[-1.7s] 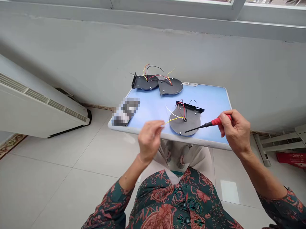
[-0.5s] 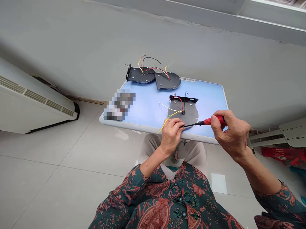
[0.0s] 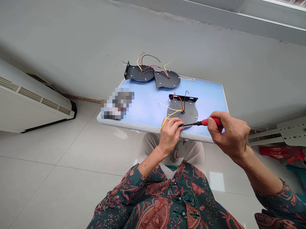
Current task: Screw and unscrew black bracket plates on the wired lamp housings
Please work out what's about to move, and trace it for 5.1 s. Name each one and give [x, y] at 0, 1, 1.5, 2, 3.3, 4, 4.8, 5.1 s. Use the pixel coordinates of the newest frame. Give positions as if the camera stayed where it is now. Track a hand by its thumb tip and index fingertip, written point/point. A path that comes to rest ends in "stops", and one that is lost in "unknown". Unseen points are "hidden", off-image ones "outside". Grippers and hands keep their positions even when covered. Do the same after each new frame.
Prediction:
red-handled screwdriver: [203, 123] hidden hidden [183, 122] [197, 107] [196, 108] stops
left hand: [183, 125]/[184, 124] [180, 125]/[185, 118] [180, 125]/[185, 118] [179, 124]/[185, 118] [186, 121]/[185, 122] [186, 121]/[183, 126] stops

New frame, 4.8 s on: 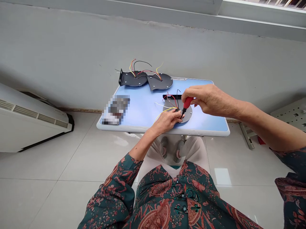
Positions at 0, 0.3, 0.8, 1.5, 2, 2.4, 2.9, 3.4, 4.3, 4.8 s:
red-handled screwdriver: [186, 104] [186, 104] [187, 104] [185, 105] [184, 107] [182, 109] [181, 112] [184, 107] [180, 115] [180, 115]
left hand: [181, 119]/[179, 123] [181, 118]/[179, 123] [180, 119]/[180, 122] [179, 118]/[180, 121] [179, 119]/[180, 120] [176, 122]/[181, 118] [176, 122]/[184, 116] [176, 122]/[184, 119] stops
right hand: [193, 101]/[184, 106] [190, 101]/[180, 100] [183, 99]/[188, 102] [180, 98]/[189, 103] [187, 109]/[194, 113] unknown

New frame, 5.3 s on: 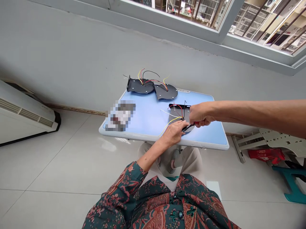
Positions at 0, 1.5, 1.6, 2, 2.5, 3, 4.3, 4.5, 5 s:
red-handled screwdriver: hidden [195, 113] [195, 113] [195, 113] [194, 113] [195, 112] [210, 124] [210, 126] [214, 124]
black wired lamp housing with bracket plate: [180, 118] [182, 120] [182, 120] [182, 120] [183, 118] [183, 119] [184, 122] [186, 123] [187, 121]

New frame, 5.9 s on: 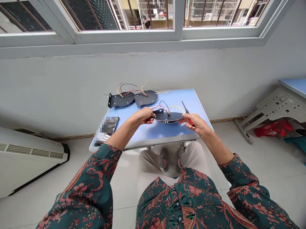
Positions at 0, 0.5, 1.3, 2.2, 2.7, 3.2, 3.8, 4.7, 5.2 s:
red-handled screwdriver: [187, 113] [184, 116] [194, 117] [200, 116] [189, 113] [190, 112] [184, 110] [182, 113] [181, 114]
left hand: [156, 116]/[156, 114] [155, 119]/[159, 116] [136, 131]/[137, 136] [173, 119]/[177, 119] [175, 124]/[180, 122] [176, 125]/[180, 124] [177, 123]/[183, 122] [188, 123]/[183, 126] [188, 121]/[181, 125]
right hand: [181, 114]/[180, 119] [178, 120]/[182, 121] [192, 121]/[194, 120] [203, 111]/[206, 109] [187, 110]/[190, 108] [188, 109]/[191, 107] [181, 110]/[183, 109] unknown

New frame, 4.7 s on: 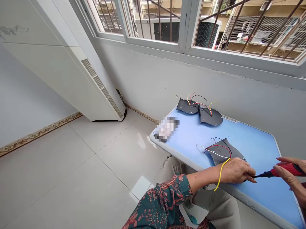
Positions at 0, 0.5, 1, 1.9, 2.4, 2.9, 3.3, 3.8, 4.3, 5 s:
red-handled screwdriver: [268, 174] [261, 171] [251, 176] [277, 172] [280, 176] [285, 177] [293, 181] [287, 176] [286, 177] [284, 177]
black wired lamp housing with bracket plate: [226, 156] [226, 155] [220, 154] [222, 155] [221, 156] [220, 153] stops
left hand: [256, 183]/[247, 182] [257, 181]/[246, 179] [238, 173]/[246, 180] [250, 178]/[245, 180] [248, 177]/[247, 181] [240, 181]/[248, 178] [240, 182]/[250, 174] [241, 182]/[251, 176] [240, 181]/[251, 174] [237, 181]/[251, 176]

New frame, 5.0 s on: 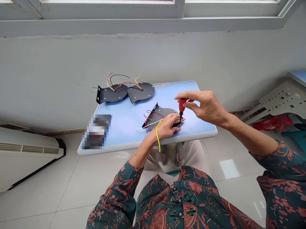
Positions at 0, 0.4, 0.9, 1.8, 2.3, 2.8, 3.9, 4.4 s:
right hand: [186, 103]/[174, 101] [181, 103]/[181, 102] [176, 101]/[176, 105] [178, 102]/[183, 104] [179, 103]/[176, 108] [180, 104]/[184, 105] [180, 104]/[175, 107] [180, 106]/[182, 111]

